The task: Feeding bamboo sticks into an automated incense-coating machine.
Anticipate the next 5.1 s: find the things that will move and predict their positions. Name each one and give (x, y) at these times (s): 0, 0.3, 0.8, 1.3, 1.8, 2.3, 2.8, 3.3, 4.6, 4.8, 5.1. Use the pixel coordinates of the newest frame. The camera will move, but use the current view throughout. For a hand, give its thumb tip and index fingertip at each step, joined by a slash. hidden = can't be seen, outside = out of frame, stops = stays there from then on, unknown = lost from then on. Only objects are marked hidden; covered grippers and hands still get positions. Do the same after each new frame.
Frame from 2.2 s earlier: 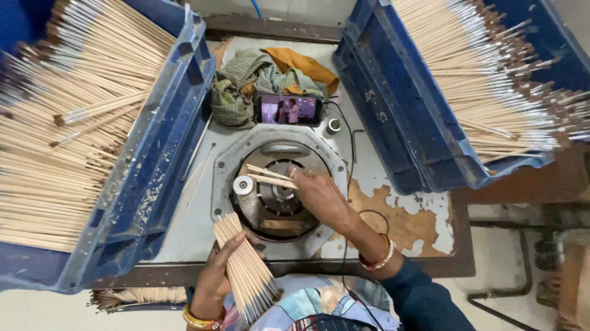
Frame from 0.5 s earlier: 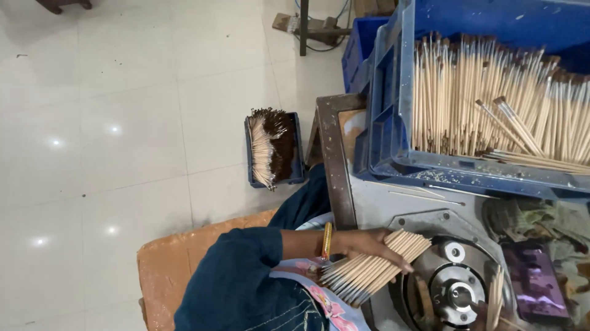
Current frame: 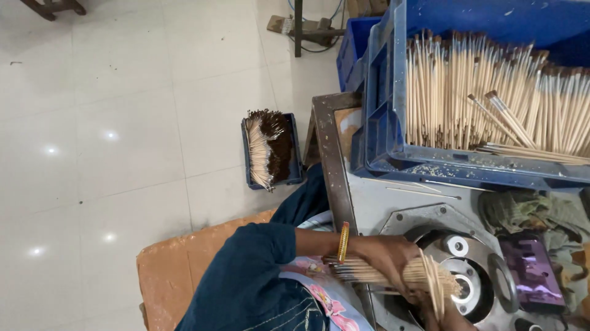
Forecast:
large bundle of wooden paintbrushes: (395, 273) (388, 268) (402, 281) (373, 268) (371, 243) (362, 240) (348, 237) (366, 247) (362, 243) (379, 251) (377, 266)
small bunch of wooden paintbrushes: hidden hidden (442, 296) (474, 303) (480, 301) (441, 273) (447, 264) (420, 279) (456, 276) (407, 267) (401, 276)
left hand: (406, 300)/(424, 279) (415, 273)/(410, 267) (409, 303)/(431, 283) (396, 276)/(392, 257) (388, 257)/(392, 242) (376, 251)/(382, 240) (371, 232)/(370, 230) (383, 266)/(397, 254) (384, 245)/(389, 234) (394, 268)/(410, 257) (389, 288)/(406, 282)

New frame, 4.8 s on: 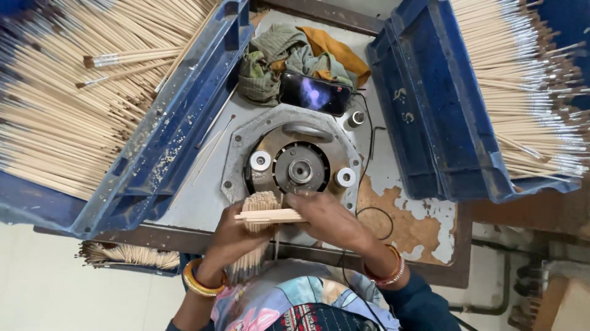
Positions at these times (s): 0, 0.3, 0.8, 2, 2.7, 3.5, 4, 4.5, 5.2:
large bundle of wooden paintbrushes: (252, 239) (261, 251) (244, 244) (242, 248) (243, 253) (238, 252) (245, 239) (248, 239) (241, 247)
small bunch of wooden paintbrushes: (275, 216) (279, 228) (292, 166) (301, 183) (291, 171) (288, 170) (299, 170) (267, 209) (296, 183)
left hand: (274, 228)/(270, 207) (286, 245)/(287, 223) (251, 229)/(248, 218) (254, 231)/(251, 217) (249, 235)/(249, 226) (244, 232)/(244, 224) (256, 220)/(255, 213) (263, 226)/(259, 213) (251, 231)/(247, 216)
right hand: (297, 224)/(288, 203) (297, 234)/(293, 218) (314, 176)/(309, 155) (304, 185)/(301, 174) (309, 184)/(302, 172) (311, 182)/(300, 163) (323, 181)/(319, 161) (282, 212)/(280, 193) (307, 187)/(300, 173)

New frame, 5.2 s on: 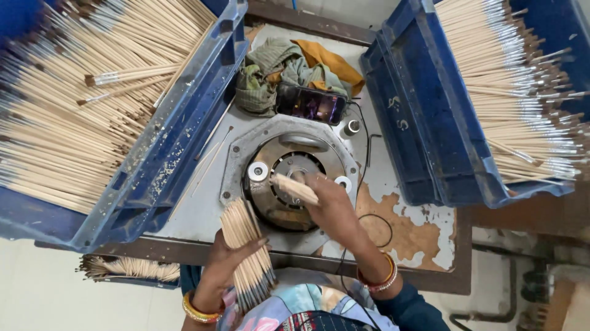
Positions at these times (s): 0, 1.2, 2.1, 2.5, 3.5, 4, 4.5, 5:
large bundle of wooden paintbrushes: (247, 255) (248, 240) (258, 257) (251, 252) (265, 242) (272, 241) (269, 243) (244, 248)
small bunch of wooden paintbrushes: (297, 189) (304, 178) (293, 181) (292, 188) (307, 176) (309, 179) (309, 188) (366, 207)
left hand: (256, 239)/(252, 224) (261, 230)/(256, 219) (263, 235)/(263, 224) (262, 240)/(258, 228) (276, 228)/(272, 213) (285, 230)/(278, 213) (280, 226)/(272, 214) (252, 231)/(248, 222)
right hand: (308, 194)/(301, 180) (322, 190)/(320, 179) (324, 188)/(311, 170) (305, 197)/(300, 183) (298, 204)/(303, 206) (298, 201)/(303, 196) (293, 200)/(293, 198) (379, 228)/(376, 201)

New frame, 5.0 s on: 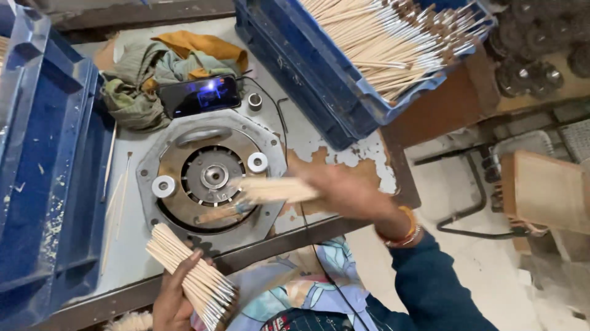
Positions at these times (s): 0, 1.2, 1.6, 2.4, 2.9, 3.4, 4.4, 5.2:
large bundle of wooden paintbrushes: (194, 276) (190, 276) (189, 269) (178, 284) (179, 280) (173, 267) (172, 271) (168, 270)
small bunch of wooden paintbrushes: (278, 190) (387, 75) hidden hidden hidden hidden hidden hidden
small bunch of wooden paintbrushes: hidden hidden hidden (204, 173) (172, 224) (232, 138) (210, 164) (212, 166)
left hand: (195, 256)/(190, 249) (189, 259)/(187, 243) (206, 257)/(197, 237) (174, 265)/(173, 252) (196, 265)/(186, 246) (180, 245)/(179, 241) (176, 251)/(180, 245) (174, 248)/(176, 245)
right hand: (298, 205)/(287, 180) (359, 72)/(338, 51) (249, 196)/(236, 175) (203, 182)/(200, 173) (194, 219)/(194, 213) (232, 132)/(232, 137) (218, 168)/(211, 169) (216, 175)/(212, 169)

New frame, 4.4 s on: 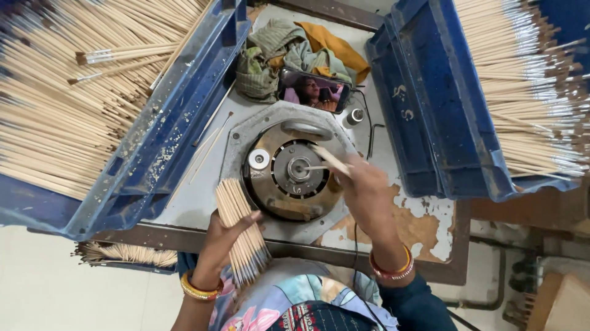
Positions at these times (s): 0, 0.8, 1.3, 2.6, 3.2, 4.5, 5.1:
large bundle of wooden paintbrushes: (242, 234) (242, 232) (247, 244) (242, 245) (239, 251) (246, 235) (247, 239)
small bunch of wooden paintbrushes: (334, 162) (333, 164) (303, 175) (288, 196) (294, 169) (339, 172) (260, 222)
left hand: (254, 218)/(255, 213) (255, 216)/(254, 212) (262, 236)/(259, 222) (261, 238)/(255, 223) (245, 234)/(246, 225) (260, 218)/(256, 213) (269, 235)/(268, 220)
right hand: (340, 169)/(331, 167) (332, 173)/(331, 166) (300, 181)/(297, 180) (299, 190)/(297, 191) (314, 171)/(309, 162) (331, 179)/(329, 170) (289, 219)/(280, 204)

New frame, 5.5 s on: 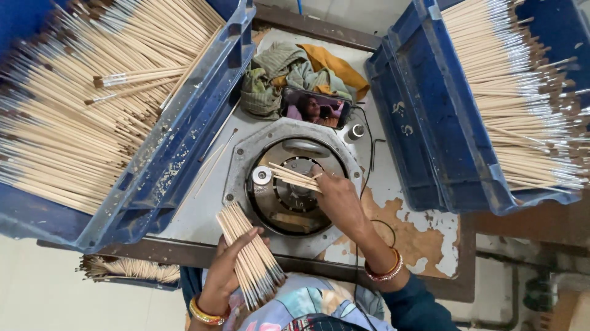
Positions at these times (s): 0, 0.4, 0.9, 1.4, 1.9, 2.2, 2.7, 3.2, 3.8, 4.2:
small bunch of wooden paintbrushes: (299, 178) (264, 238) (294, 180) (304, 212) (295, 177) (298, 210) (294, 175) (300, 175) (278, 231) (293, 177)
left hand: (251, 233)/(254, 228) (271, 248)/(267, 232) (253, 242)/(253, 232) (274, 238)/(273, 229) (257, 238)/(258, 232) (269, 240)/(264, 224) (258, 238)/(259, 230) (256, 228)/(258, 224) (271, 249)/(272, 229) (256, 241)/(256, 231)
right hand: (317, 189)/(315, 173) (295, 228)/(286, 219) (315, 185)/(307, 168) (314, 228)/(309, 217) (310, 187)/(306, 180) (304, 226)/(302, 218) (308, 190)/(303, 175) (332, 186)/(322, 174) (307, 240)/(290, 228) (317, 185)/(309, 168)

